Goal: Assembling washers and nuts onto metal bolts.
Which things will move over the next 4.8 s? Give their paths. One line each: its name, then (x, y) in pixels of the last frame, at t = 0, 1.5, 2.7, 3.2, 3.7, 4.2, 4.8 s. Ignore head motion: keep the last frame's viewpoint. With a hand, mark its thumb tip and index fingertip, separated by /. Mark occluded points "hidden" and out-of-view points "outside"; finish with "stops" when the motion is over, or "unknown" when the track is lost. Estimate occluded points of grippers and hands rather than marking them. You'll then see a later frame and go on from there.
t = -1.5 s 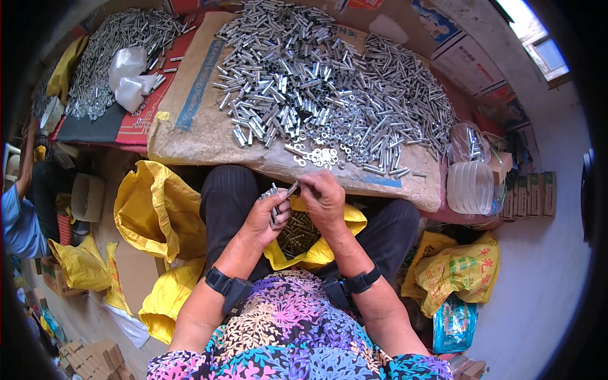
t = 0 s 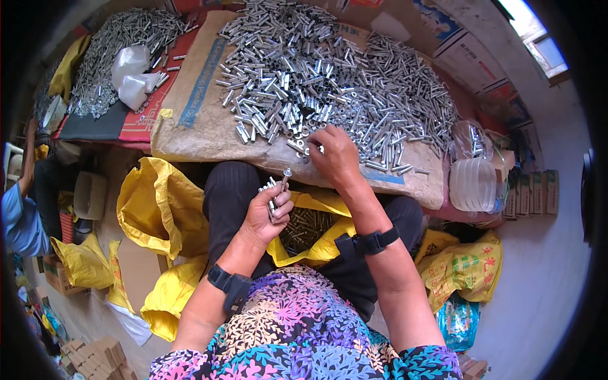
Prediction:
bunch of silver metal bolts: (273, 195) (277, 198) (280, 205) stops
left hand: (277, 185)/(284, 187) (283, 190)/(288, 192) (293, 201)/(295, 202) stops
right hand: (313, 144)/(316, 140) (343, 166)/(349, 161) (314, 201)/(314, 193) (317, 204)/(313, 194) (320, 207)/(317, 198) (325, 199)/(326, 195) (320, 209)/(318, 201)

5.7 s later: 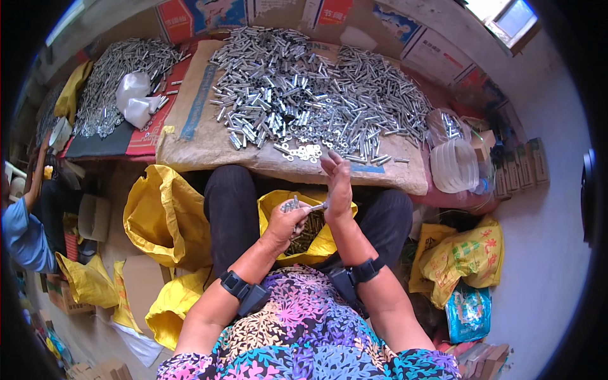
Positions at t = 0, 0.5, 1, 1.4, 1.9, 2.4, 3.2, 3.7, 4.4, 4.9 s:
bunch of silver metal bolts: (293, 208) (286, 214) (281, 209) (280, 204) (276, 201) (272, 197) (264, 189) stops
left hand: (306, 208)/(307, 209) (299, 215)/(301, 213) (290, 208)/(296, 205) (290, 198)/(293, 197) (286, 192)/(288, 194) (281, 188)/(280, 192) (272, 180)/(275, 183) (274, 181)/(276, 185) stops
right hand: (346, 166)/(329, 154) (310, 188)/(303, 185) (303, 199)/(300, 198) (309, 183)/(308, 180) (327, 162)/(331, 160) (296, 181)/(299, 177) (300, 145)/(294, 138) (300, 149)/(299, 145) (291, 152)/(285, 147) (289, 138)/(283, 131)

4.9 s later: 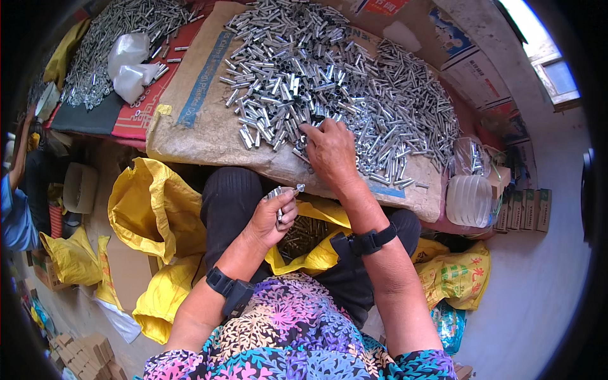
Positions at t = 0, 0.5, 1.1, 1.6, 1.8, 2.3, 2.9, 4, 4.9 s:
right hand: (312, 140)/(306, 131) (305, 145)/(307, 135) (338, 152)/(333, 146) (319, 155)/(316, 147) (309, 147)/(308, 142) (312, 145)/(313, 141) (318, 184)/(323, 182) (359, 174)/(362, 169) (347, 177)/(350, 171)

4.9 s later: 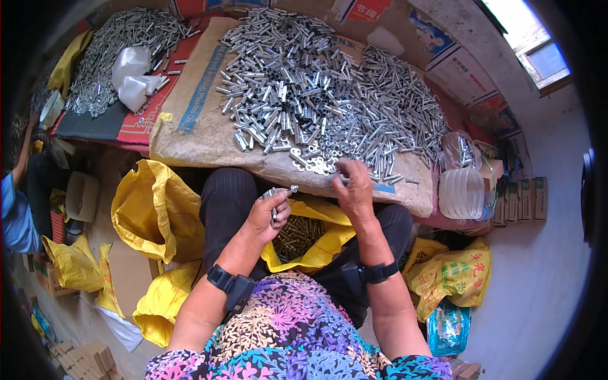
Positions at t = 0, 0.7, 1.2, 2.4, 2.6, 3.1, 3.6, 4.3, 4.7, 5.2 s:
bunch of silver metal bolts: (273, 200) (275, 203) (292, 219) (275, 210) stops
left hand: (284, 192)/(285, 195) (286, 196)/(286, 199) (309, 216)/(304, 220) (291, 208)/(293, 205) stops
right hand: (337, 175)/(340, 169) (302, 197)/(298, 189) (307, 190)/(314, 197) (281, 152)/(280, 145) (276, 150)/(276, 142) (285, 151)/(286, 144) (281, 149)/(284, 144) (294, 147)/(295, 141) (300, 139)/(302, 137) (311, 140)/(311, 135)

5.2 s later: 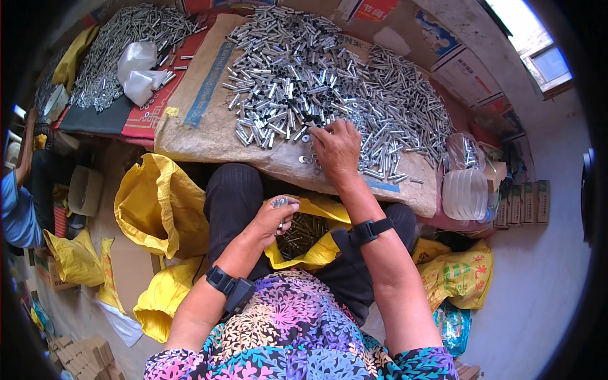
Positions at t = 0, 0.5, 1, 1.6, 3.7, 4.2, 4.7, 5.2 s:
bunch of silver metal bolts: (279, 207) (279, 207) (279, 207) (279, 207) (317, 185) (327, 207) (329, 217) (326, 219)
large yellow woven sack: (161, 206) (161, 206) (161, 206) (161, 206) (161, 206) (161, 206) (161, 206) (170, 217)
left hand: (297, 206)/(297, 204) (296, 206)/(296, 204) (296, 206)/(296, 205) (295, 205)/(294, 204) (317, 199)/(311, 173) (257, 184)/(269, 172) (147, 214)/(151, 205) (212, 235)/(209, 228)
right hand: (316, 138)/(316, 133) (312, 151)/(312, 145) (317, 149)/(318, 140) (311, 147)/(308, 136) (331, 178)/(308, 167) (333, 183)/(327, 182) (331, 194)/(326, 189) (327, 198)/(323, 194)

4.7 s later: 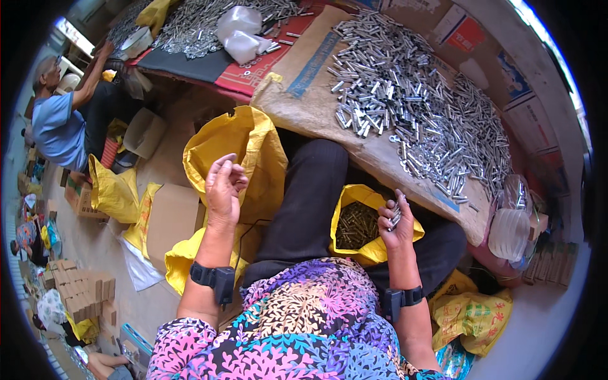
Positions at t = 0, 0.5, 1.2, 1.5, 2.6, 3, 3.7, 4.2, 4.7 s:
bunch of silver metal bolts: (394, 218) (390, 219) (384, 221) (381, 220) (384, 222) (384, 223) (380, 226) stops
large yellow woven sack: (236, 166) (238, 176) (243, 200) (240, 227) (246, 220) stops
left hand: (226, 162)/(232, 155) (277, 204)/(274, 198) (271, 236)/(273, 232) (255, 249)/(259, 243) (243, 166)/(242, 165) (246, 166)/(248, 157) (256, 211)/(258, 209) (257, 200)/(260, 199) (258, 189)/(262, 189)
right hand: (402, 196)/(398, 191) (397, 199)/(394, 195) (389, 202)/(385, 198) (386, 202)/(382, 199) (390, 202)/(386, 200) (389, 203)/(387, 205) (384, 208)/(383, 209) (383, 209)/(383, 210) (382, 210)/(378, 212)

